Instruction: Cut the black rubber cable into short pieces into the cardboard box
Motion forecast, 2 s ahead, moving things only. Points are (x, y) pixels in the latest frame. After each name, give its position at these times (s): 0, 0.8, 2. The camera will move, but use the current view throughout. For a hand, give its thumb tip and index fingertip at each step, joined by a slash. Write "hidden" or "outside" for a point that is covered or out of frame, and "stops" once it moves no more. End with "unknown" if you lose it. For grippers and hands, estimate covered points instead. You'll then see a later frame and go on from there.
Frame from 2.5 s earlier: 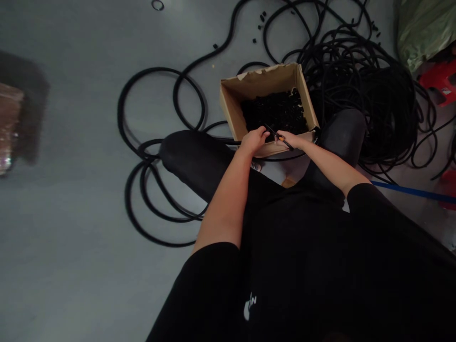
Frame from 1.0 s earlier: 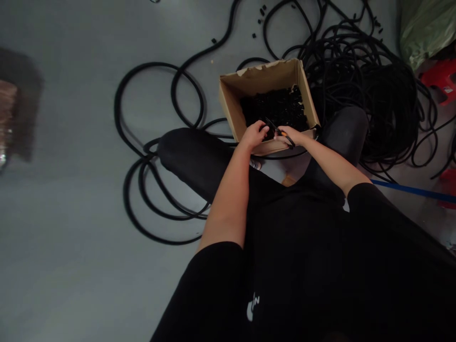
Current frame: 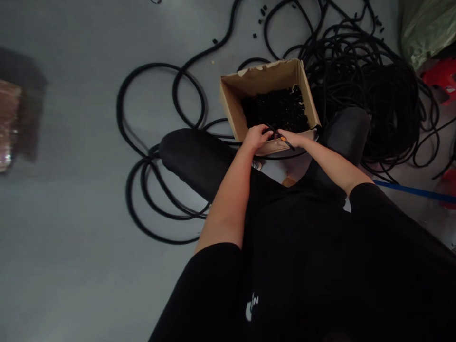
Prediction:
left hand: (270, 133)/(271, 133) (268, 130)/(269, 129) (266, 131)/(265, 125)

